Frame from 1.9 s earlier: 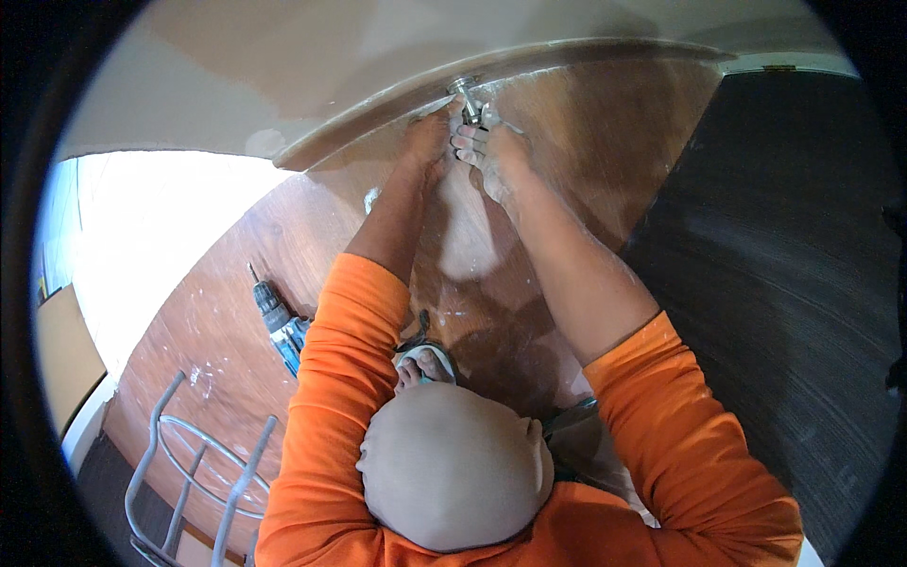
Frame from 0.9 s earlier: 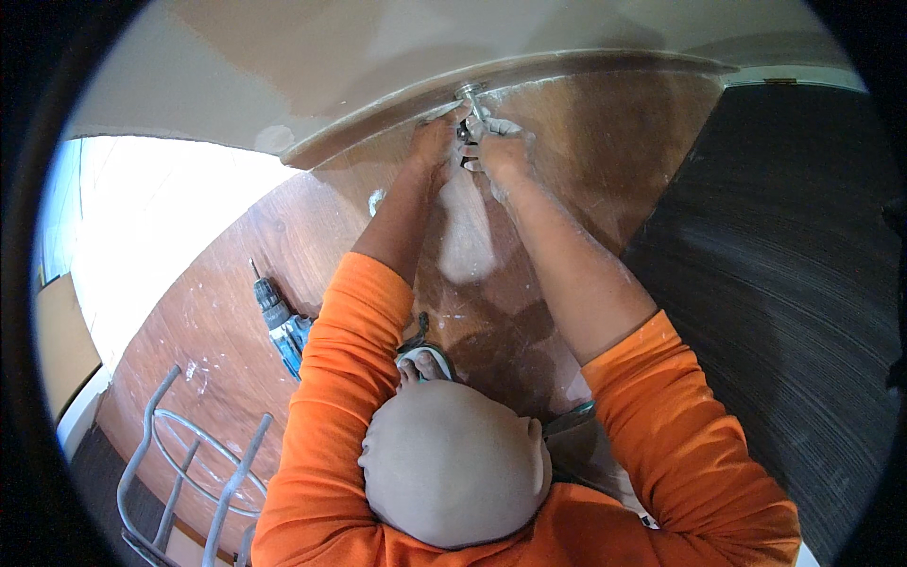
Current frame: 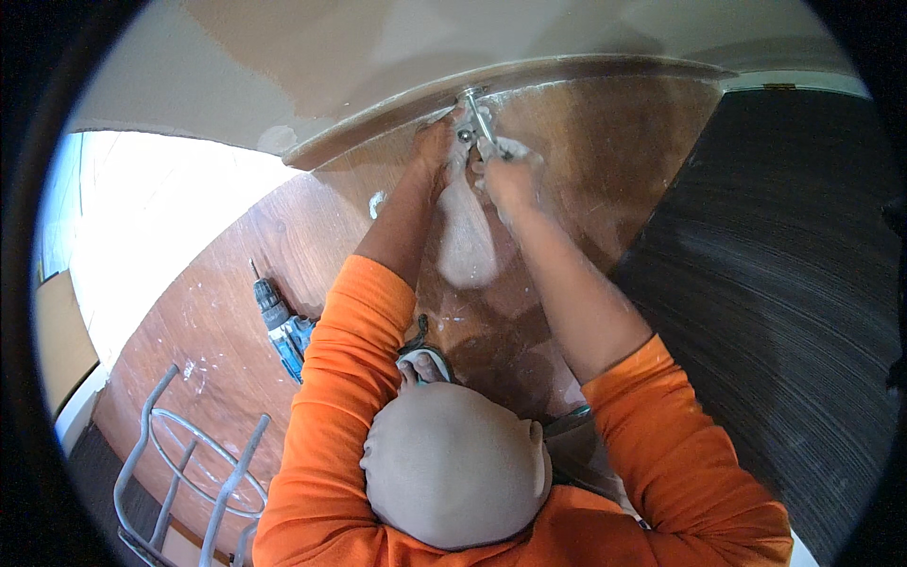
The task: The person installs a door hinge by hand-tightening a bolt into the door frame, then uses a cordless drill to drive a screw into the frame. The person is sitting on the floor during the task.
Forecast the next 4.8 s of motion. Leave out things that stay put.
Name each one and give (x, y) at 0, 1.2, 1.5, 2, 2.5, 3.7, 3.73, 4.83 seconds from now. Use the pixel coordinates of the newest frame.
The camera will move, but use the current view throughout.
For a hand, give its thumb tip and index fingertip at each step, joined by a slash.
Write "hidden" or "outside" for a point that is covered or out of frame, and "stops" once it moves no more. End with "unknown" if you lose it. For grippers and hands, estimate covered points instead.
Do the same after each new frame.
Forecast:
blue cordless drill: (286, 332) (286, 332) (286, 332) (286, 332) (286, 332) (286, 332) (286, 332) (328, 338)
metal tube sleeve: (485, 130) hidden hidden hidden hidden (398, 207) stops
small metal ball knob: (465, 136) hidden hidden hidden hidden (323, 224) stops
round metal cover disc: (469, 94) (487, 102) (488, 100) (513, 174) (500, 249) stops
dark wooden door: (769, 298) (769, 298) (769, 298) (769, 298) (769, 298) (769, 298) (769, 298) (805, 263)
left hand: (459, 107)/(464, 113) (483, 218)/(491, 195) (481, 220)/(491, 195) (478, 219)/(484, 202) (430, 220)/(421, 193) (362, 233)/(343, 213) (354, 240)/(337, 222) (298, 305)/(291, 306)
right hand: (483, 151)/(483, 153) (467, 106)/(497, 97) (460, 104)/(485, 97) (494, 171)/(511, 163) (499, 257)/(504, 225) (623, 420)/(632, 405) (643, 426)/(650, 417) (751, 377)/(747, 376)

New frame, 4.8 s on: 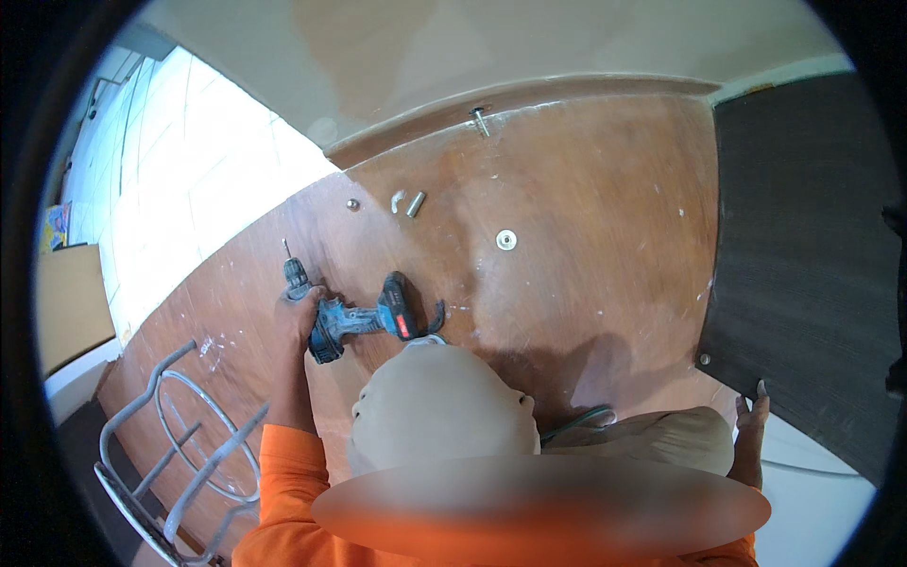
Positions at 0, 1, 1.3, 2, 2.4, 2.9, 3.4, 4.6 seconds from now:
blue cordless drill: (344, 319) (493, 263) (493, 239) (625, 316) (674, 339) (858, 287) (814, 322) (570, 230)
dark wooden door: (804, 255) (831, 210) stops
left hand: (320, 288)/(314, 291) (489, 223)/(481, 226) (476, 190)/(471, 202) (495, 189)/(484, 205) (603, 207)/(543, 207) (778, 230)/(696, 198) (778, 339)/(731, 207) (568, 209)/(563, 206)
right hand: (762, 382)/(758, 382) (590, 315)/(577, 241) (634, 468)/(604, 437) (693, 454)/(680, 437) (688, 414)/(725, 375) (652, 279)/(676, 214) (691, 262)/(724, 206) (591, 249)/(582, 206)

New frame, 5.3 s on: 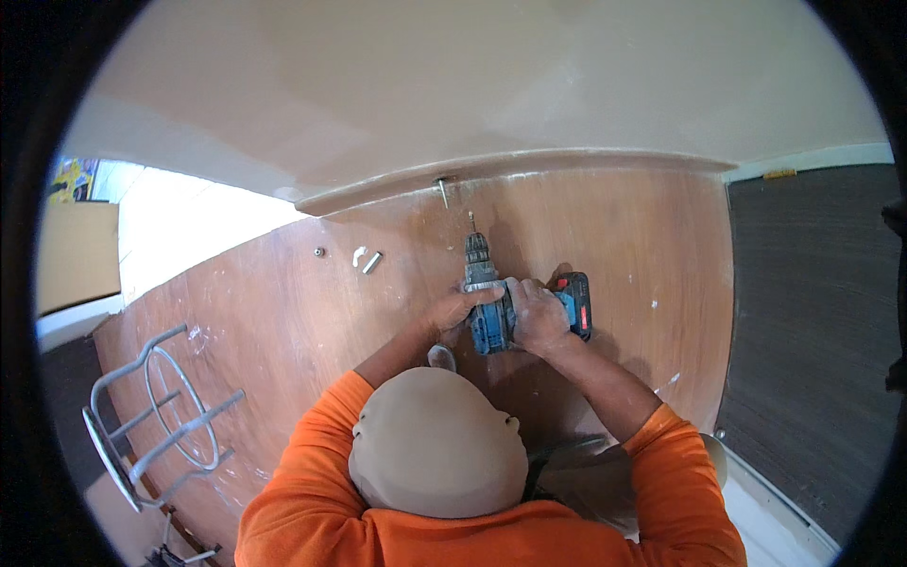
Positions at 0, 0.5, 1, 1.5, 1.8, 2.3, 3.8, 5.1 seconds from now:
blue cordless drill: (495, 306) (478, 286) (477, 274) stops
left hand: (501, 287)/(502, 279) (480, 244)/(485, 254) (478, 230)/(474, 238) (480, 232)/(474, 238) (481, 235)/(470, 227) (480, 235)/(470, 231) (487, 227)/(453, 215) (480, 235)/(467, 229)
right hand: (519, 313)/(513, 281) (504, 289)/(502, 259) (495, 278)/(499, 251) (495, 277)/(499, 253) (499, 275)/(496, 245) (501, 276)/(502, 251) (504, 274)/(504, 249) (499, 281)/(496, 248)

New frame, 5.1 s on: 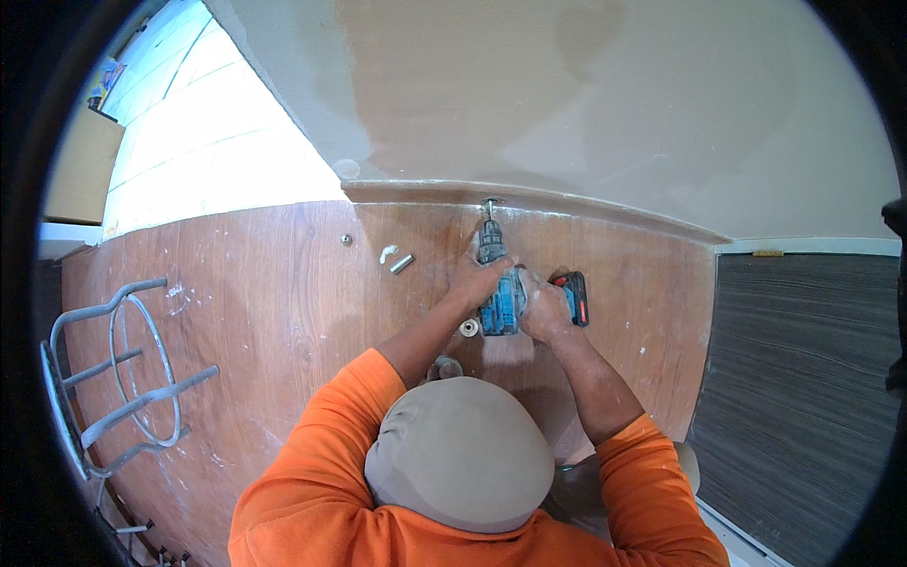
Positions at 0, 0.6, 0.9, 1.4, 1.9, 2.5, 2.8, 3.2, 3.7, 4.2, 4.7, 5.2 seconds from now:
blue cordless drill: (500, 296) (498, 294) (498, 295) (498, 294) (493, 293) (492, 296) (493, 297) (491, 299) (492, 299) (492, 303) (498, 319) (506, 300)
left hand: (514, 259)/(496, 252) (515, 255)/(494, 248) (514, 255)/(491, 251) (515, 255)/(491, 250) (504, 252)/(483, 248) (503, 257)/(482, 247) (503, 259)/(485, 257) (508, 261)/(490, 262) (503, 256)/(492, 251) (489, 206)/(473, 213) (454, 233)/(439, 230) (492, 214)/(474, 216)
right hand: (515, 305)/(518, 275) (515, 304)/(518, 271) (513, 303)/(516, 271) (510, 303)/(515, 275) (510, 301)/(514, 279) (506, 307)/(513, 284) (508, 308)/(514, 286) (507, 311)/(515, 289) (507, 313)/(513, 286) (510, 317)/(513, 289) (518, 330)/(521, 302) (525, 315)/(531, 283)

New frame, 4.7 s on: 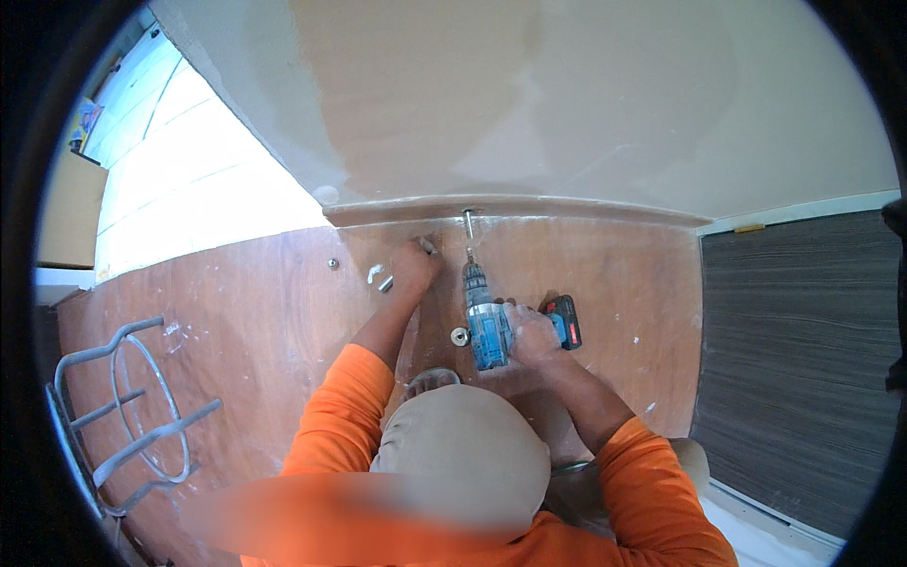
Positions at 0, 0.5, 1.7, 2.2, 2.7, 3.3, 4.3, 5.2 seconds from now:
blue cordless drill: (489, 326) (495, 307) (487, 298) (482, 298) (482, 300) (483, 304) (490, 309) (497, 320)
metal door stop post: (468, 223) (467, 218) (468, 219) (467, 220) (466, 220) (466, 219) (467, 224) (435, 267)
left hand: (437, 248)/(422, 246) (472, 225)/(455, 228) (468, 224)/(457, 232) (466, 225)/(455, 235) (464, 229)/(453, 232) (467, 214)/(454, 215) (461, 216)/(462, 223) (442, 263)/(441, 257)
right hand: (510, 335)/(510, 307) (515, 319)/(517, 287) (509, 307)/(509, 274) (500, 305)/(504, 285) (499, 306)/(503, 287) (503, 309)/(504, 286) (513, 320)/(511, 286) (522, 335)/(518, 297)

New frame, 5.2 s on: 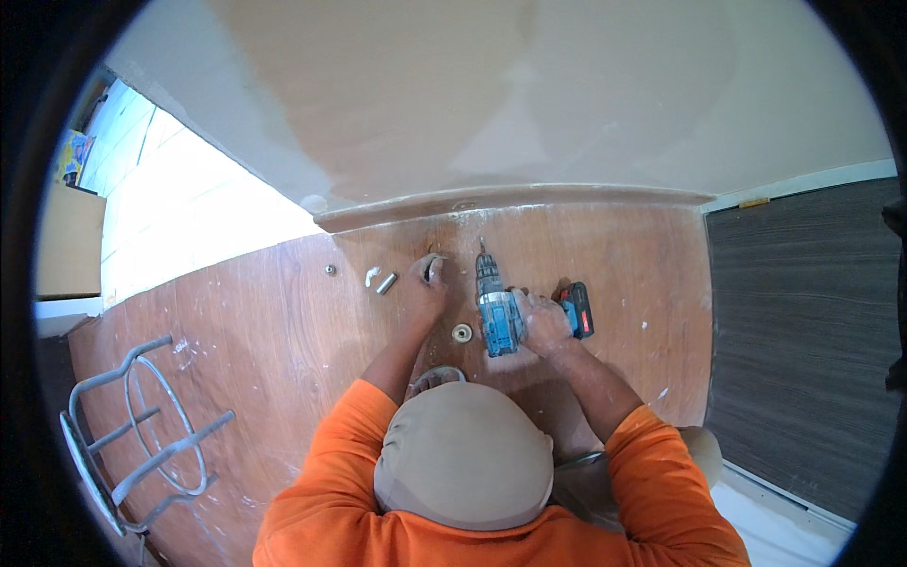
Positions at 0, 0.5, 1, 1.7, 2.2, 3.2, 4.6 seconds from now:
blue cordless drill: (500, 313) (503, 318) (505, 322) (489, 337) (485, 339) (480, 320) (498, 325)
metal door stop post: (432, 265) (437, 281) (427, 286) (438, 259) (443, 259) (438, 249) (416, 284)
left hand: (440, 260)/(438, 254) (439, 277)/(439, 281) (423, 282)/(418, 278) (428, 238)/(434, 238) (437, 247)/(445, 244) (434, 236)/(442, 234) (425, 294)/(416, 284)
right hand: (526, 327)/(519, 289) (528, 330)/(522, 293) (529, 333)/(525, 297) (513, 338)/(499, 303) (507, 337)/(496, 303) (493, 337)/(492, 286) (519, 322)/(515, 297)

